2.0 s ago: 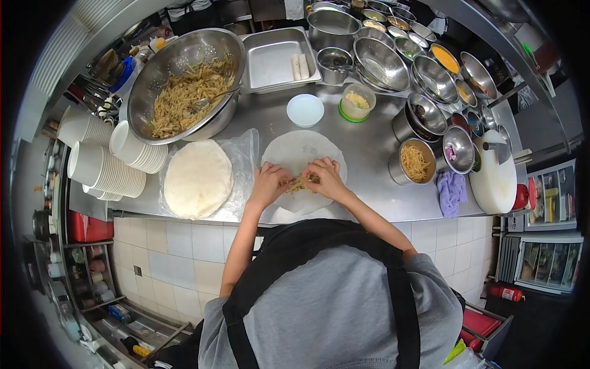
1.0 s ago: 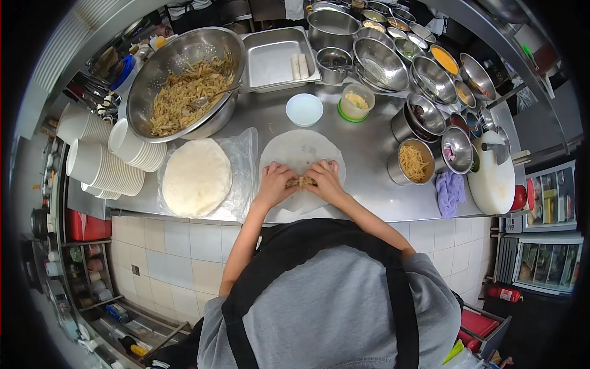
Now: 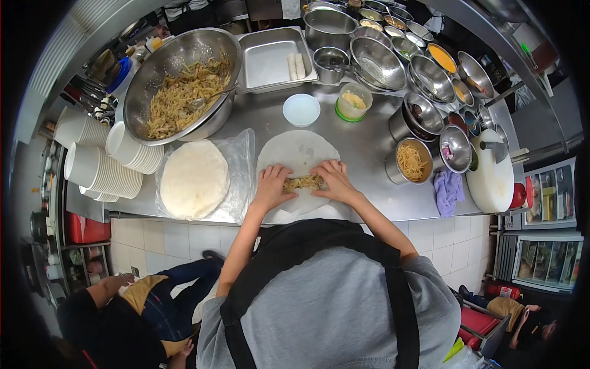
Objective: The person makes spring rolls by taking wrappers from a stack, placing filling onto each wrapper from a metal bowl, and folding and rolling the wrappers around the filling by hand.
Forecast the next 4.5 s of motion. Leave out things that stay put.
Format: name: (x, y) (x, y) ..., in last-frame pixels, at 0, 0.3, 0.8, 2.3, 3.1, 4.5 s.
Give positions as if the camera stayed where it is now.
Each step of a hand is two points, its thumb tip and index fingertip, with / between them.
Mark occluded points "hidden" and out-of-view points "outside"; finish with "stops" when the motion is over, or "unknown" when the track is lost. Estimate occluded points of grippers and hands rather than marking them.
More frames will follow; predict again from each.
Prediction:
left hand: (293, 189)/(292, 175) (287, 191)/(289, 178) (282, 189)/(281, 177) (303, 202)/(303, 199) (287, 196)/(291, 181) (297, 165)/(297, 157)
right hand: (314, 192)/(312, 177) (318, 190)/(314, 175) (321, 188)/(321, 175) (320, 182)/(318, 174) (322, 186)/(321, 180) (305, 184)/(303, 174)

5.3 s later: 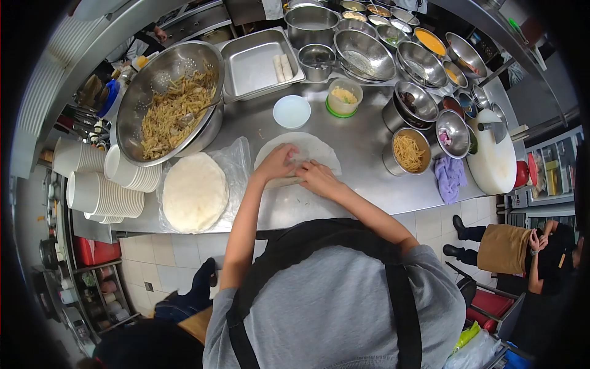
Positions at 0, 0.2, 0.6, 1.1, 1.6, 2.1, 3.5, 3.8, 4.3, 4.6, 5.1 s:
left hand: (293, 165)/(296, 155) (287, 187)/(289, 173) (288, 191)/(293, 179) (291, 183)/(295, 176) (295, 158)/(302, 158) (289, 195)/(290, 184) (304, 186)/(318, 175) (307, 185)/(324, 174) (307, 185)/(313, 177) (307, 186)/(308, 176) (274, 194)/(282, 184)
right hand: (303, 183)/(300, 175) (303, 184)/(299, 176) (309, 187)/(306, 176) (310, 188)/(306, 175) (310, 184)/(304, 177) (310, 188)/(304, 179) (321, 175)/(320, 170) (338, 177)/(334, 172) (323, 177)/(321, 170) (320, 185)/(315, 177) (322, 187)/(312, 176)

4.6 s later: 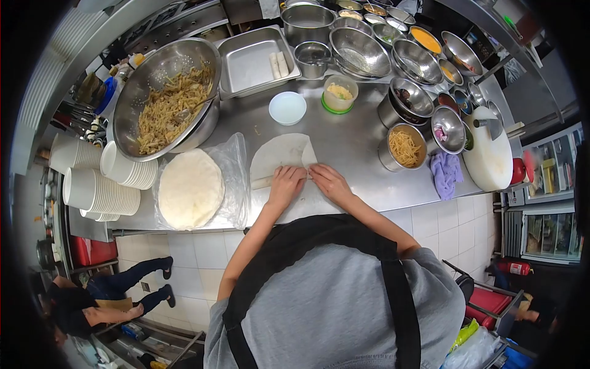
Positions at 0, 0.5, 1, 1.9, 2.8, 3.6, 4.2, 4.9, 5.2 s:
left hand: (302, 181)/(304, 171) (270, 190)/(277, 179) (267, 190)/(265, 181) (265, 182)/(261, 173) (275, 178)/(274, 172) (271, 179)/(275, 169) (267, 161)/(268, 157) (277, 170)/(285, 151) (284, 176)/(288, 157)
right hand: (316, 180)/(311, 172) (318, 182)/(308, 171) (319, 181)/(308, 172) (320, 183)/(308, 173) (311, 168)/(307, 163) (312, 169)/(310, 161) (310, 153)/(308, 150) (309, 158)/(305, 151) (303, 150)/(299, 141)

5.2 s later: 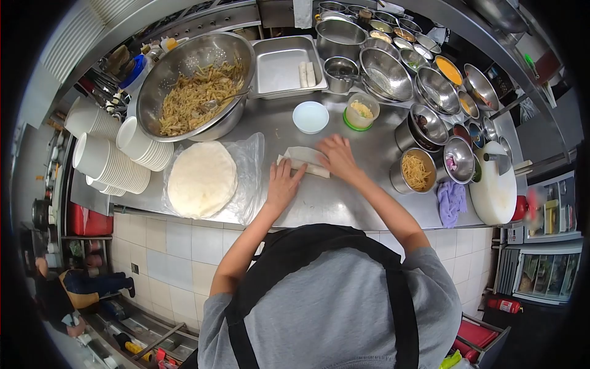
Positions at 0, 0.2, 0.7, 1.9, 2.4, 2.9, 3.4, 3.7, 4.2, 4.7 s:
right hand: (320, 159)/(318, 150) (318, 138)/(313, 129) (301, 162)/(287, 158) (309, 161)/(298, 154) (308, 159)/(299, 154) (320, 135)/(314, 129) (309, 167)/(301, 153) (316, 156)/(308, 146) (319, 142)/(317, 134) (320, 161)/(316, 152)

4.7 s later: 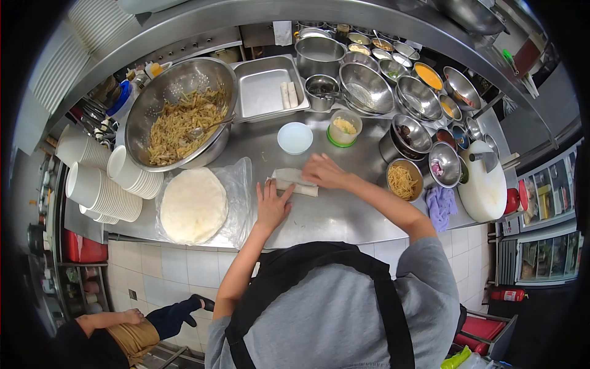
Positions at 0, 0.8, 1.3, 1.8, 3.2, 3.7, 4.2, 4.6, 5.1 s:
spring roll wrapper with filling: (295, 184) (297, 188) (296, 184) (297, 183) (296, 174) (301, 170) (306, 171) (294, 150) hidden
left hand: (290, 205)/(294, 184) (290, 203)/(293, 184) (286, 201)/(295, 183) (274, 188)/(286, 179) (278, 173)/(281, 168) (283, 171)/(293, 163) (292, 175)/(303, 165) (292, 151)/(298, 145) (276, 101)/(272, 94)
right hand: (308, 181)/(303, 172) (282, 184)/(274, 175) (314, 177)/(307, 172) (312, 199)/(313, 189) (313, 181)/(315, 177) (316, 170)/(312, 161) (315, 179)/(309, 167) (340, 171)/(341, 158) (355, 179)/(353, 173)

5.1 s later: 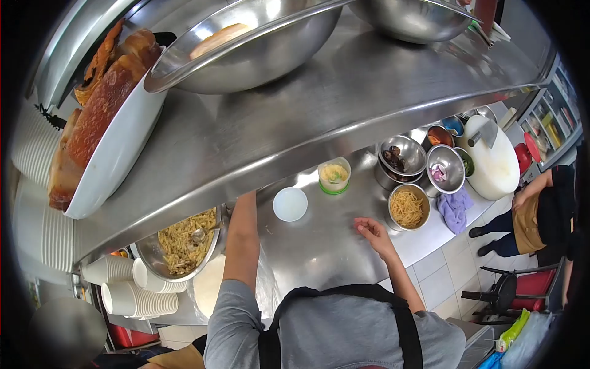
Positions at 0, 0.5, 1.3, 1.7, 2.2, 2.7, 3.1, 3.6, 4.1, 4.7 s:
thin round wrapper: (210, 286) (210, 286) (210, 286) (221, 291) (220, 291) (223, 288) (223, 289) (225, 286) (225, 286) (230, 283)
left hand: (261, 165)/(255, 158) (270, 168)/(256, 155) (245, 292)/(236, 290) (243, 283)/(238, 280) (236, 290)/(229, 286) (209, 304)/(207, 301) (214, 301)/(211, 300) (213, 293)/(198, 294) (205, 291)/(196, 291) (210, 270)/(210, 267)
right hand: (359, 228)/(356, 221) (343, 234)/(340, 227) (253, 294)/(239, 285) (259, 286)/(248, 277) (243, 273)/(237, 272) (250, 294)/(241, 290) (252, 296)/(243, 291) (256, 297)/(244, 293) (262, 293)/(249, 289) (265, 284)/(255, 278)

